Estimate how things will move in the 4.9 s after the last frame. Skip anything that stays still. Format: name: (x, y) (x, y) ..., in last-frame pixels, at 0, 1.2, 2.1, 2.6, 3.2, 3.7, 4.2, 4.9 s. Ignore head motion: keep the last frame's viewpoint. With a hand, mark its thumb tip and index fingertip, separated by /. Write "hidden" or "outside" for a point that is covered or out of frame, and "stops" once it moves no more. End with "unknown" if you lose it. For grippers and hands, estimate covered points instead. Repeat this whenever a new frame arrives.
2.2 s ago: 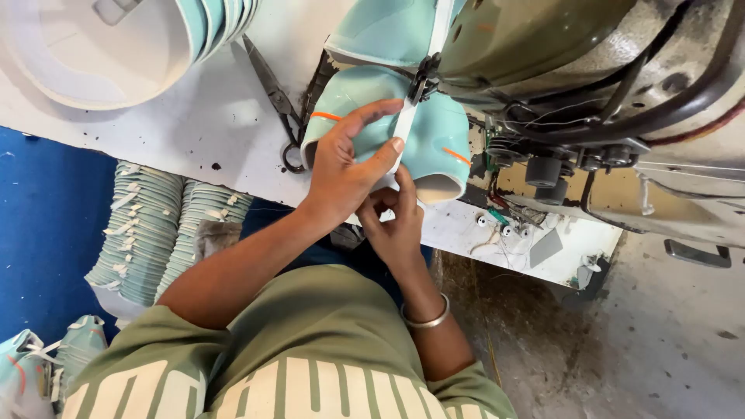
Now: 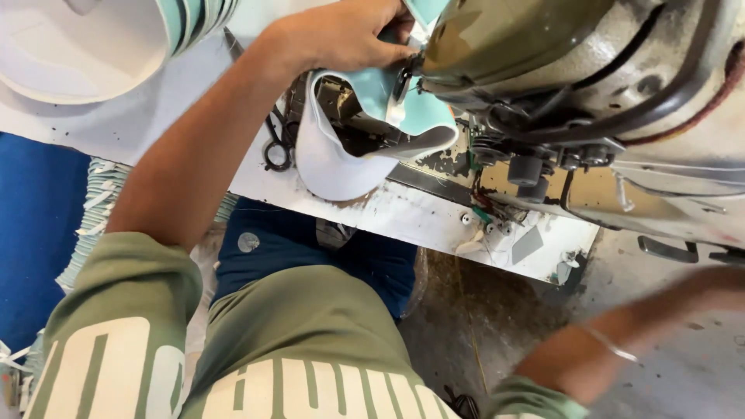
black-handled metal scissors: (271, 122) (271, 122) (232, 81) (336, 239) (353, 239) (302, 243) stops
mint shoe upper with white strip: (426, 12) (426, 12) (426, 12) (330, 84) (247, 178) hidden hidden hidden
mint shoe upper with white strip: (375, 120) (385, 86) (389, 111) (389, 111) (389, 111) (420, 118) (411, 106) (416, 65)
left hand: (412, 54)/(398, 42) (377, 82)/(380, 71) (298, 181)/(275, 156) (290, 128)/(258, 91) (231, 199)/(215, 160) (377, 101)/(399, 82) (372, 124)/(392, 95) (384, 77)/(404, 40)
right hand: outside (385, 138)/(419, 97) (279, 159)/(288, 145) (345, 254)/(349, 265) (348, 233)/(348, 228) (378, 191)/(399, 181) (439, 160)/(436, 116) (465, 125)/(487, 111)

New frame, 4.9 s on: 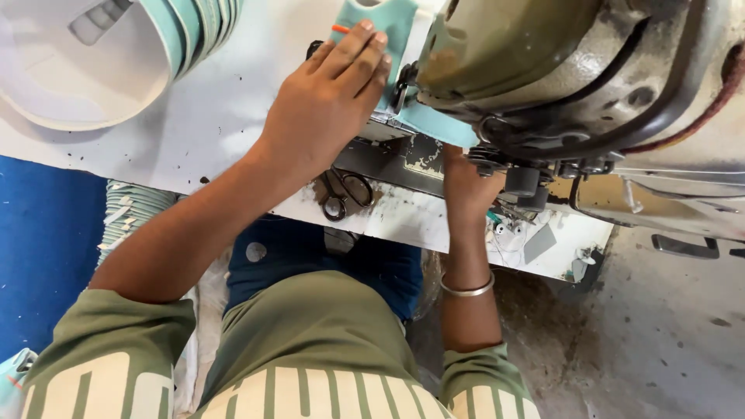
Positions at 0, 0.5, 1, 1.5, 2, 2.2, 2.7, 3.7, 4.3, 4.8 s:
mint shoe upper with white strip: (402, 76) (373, 74) stops
mint shoe upper with white strip: (84, 58) (84, 58) (44, 75) (223, 174) (224, 179) (228, 188) (245, 211) (258, 228) (238, 241) (302, 359)
left hand: (363, 95)/(381, 58) (252, 77)/(236, 56) (126, 82)/(85, 39) (243, 262)/(240, 227) (247, 255)/(254, 237) (248, 263)/(249, 244) (252, 272)/(245, 261) (257, 270)/(259, 259) (258, 274)/(253, 264) (313, 347)/(315, 332)
right hand: (455, 134)/(476, 119) (449, 100)/(477, 92) (313, 197)/(332, 184) (285, 255)/(279, 245) (321, 277)/(317, 274) (320, 283)/(315, 279) (310, 283)/(306, 279) (293, 299)/(294, 291) (291, 318)/(310, 287) (327, 343)/(360, 333)

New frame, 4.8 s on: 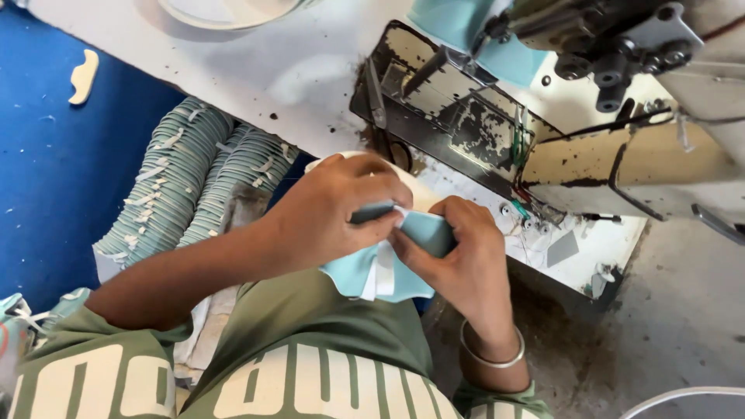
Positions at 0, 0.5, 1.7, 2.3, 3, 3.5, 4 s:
mint shoe upper with white strip: (382, 239) (465, 140) (483, 34) (464, 60) (463, 62) (461, 59) (460, 54)
left hand: (398, 224)/(404, 206) (474, 122)/(480, 98) (452, 61)/(455, 5) (430, 87)/(460, 58) (431, 82)/(455, 54) (454, 78)/(457, 51) (453, 78)/(459, 47)
right hand: (399, 239)/(434, 232) (483, 132)/(505, 121) (520, 101)/(533, 107) (424, 151)/(446, 115) (416, 135)/(440, 110) (415, 135)/(441, 109) (483, 102)/(504, 73)

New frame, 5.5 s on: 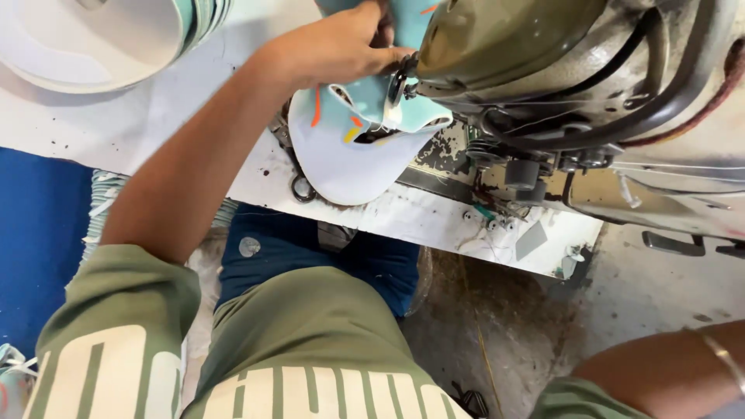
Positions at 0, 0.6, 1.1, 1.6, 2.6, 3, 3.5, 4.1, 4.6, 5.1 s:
black-handled metal scissors: (299, 177) (299, 177) (299, 177) (299, 177) (356, 240) (357, 223) (352, 190) stops
mint shoe upper with white strip: (340, 7) (340, 7) (340, 7) (340, 7) (308, 91) (240, 202) hidden hidden hidden hidden
mint shoe upper with white strip: (363, 122) (405, 111) (399, 101) (380, 107) (399, 125) (399, 125) (414, 117) (412, 118) (409, 100) (407, 64)
left hand: (406, 48)/(384, 31) (402, 89)/(398, 74) (394, 80)/(389, 66) (350, 117)/(358, 98) (282, 137)/(244, 89) (224, 216)/(205, 193) (362, 102)/(399, 77) (367, 130)/(390, 110) (358, 110)/(385, 93) (364, 78)/(388, 52)

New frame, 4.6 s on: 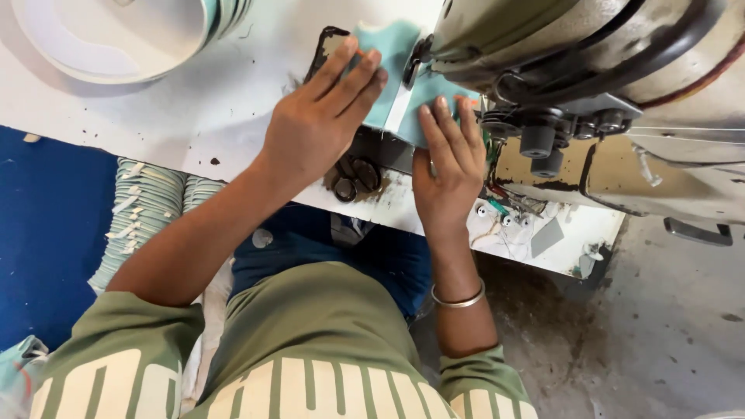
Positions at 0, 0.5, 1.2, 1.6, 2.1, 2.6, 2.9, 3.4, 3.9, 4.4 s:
mint shoe upper with white strip: (405, 87) (403, 50) (386, 60) stops
mint shoe upper with white strip: (111, 31) (111, 31) (92, 33) (155, 86) (274, 178) (287, 192) (282, 189) (263, 197) (308, 297) (394, 183)
left hand: (354, 97)/(381, 79) (360, 64)/(383, 37) outside (217, 180)/(227, 146) (269, 219)/(268, 208) (289, 245)/(293, 227) (291, 239)/(290, 228) (278, 225)/(272, 217) (310, 291)/(312, 272) (397, 156)/(395, 138)
right hand: (430, 147)/(423, 111) (438, 121)/(432, 83) (320, 179)/(325, 147) (318, 206)/(329, 187) (330, 261)/(326, 257) (313, 248)/(305, 249) (310, 244)/(305, 248) (307, 285)/(328, 240) (327, 293)/(362, 275) (415, 165)/(444, 158)

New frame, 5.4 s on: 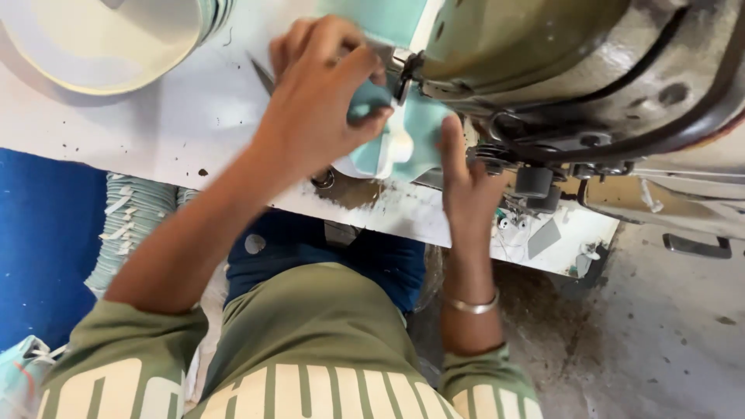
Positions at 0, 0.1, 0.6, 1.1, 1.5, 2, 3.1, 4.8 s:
mint shoe upper with white strip: (396, 137) (386, 126) (384, 140) (381, 142) (383, 140) (381, 138) (377, 131) (382, 104)
left hand: (384, 121)/(375, 84) (374, 139)/(359, 103) (363, 174)/(385, 118) (355, 160)/(381, 122) (359, 158)/(376, 119) (363, 158)/(374, 117) (380, 141)/(378, 102) (374, 105)/(376, 89)
right hand: (438, 126)/(456, 116) (445, 161)/(467, 161) (398, 205)/(404, 160) (341, 235)/(382, 181) (329, 219)/(378, 176) (333, 218)/(375, 174) (408, 164)/(428, 131) unknown

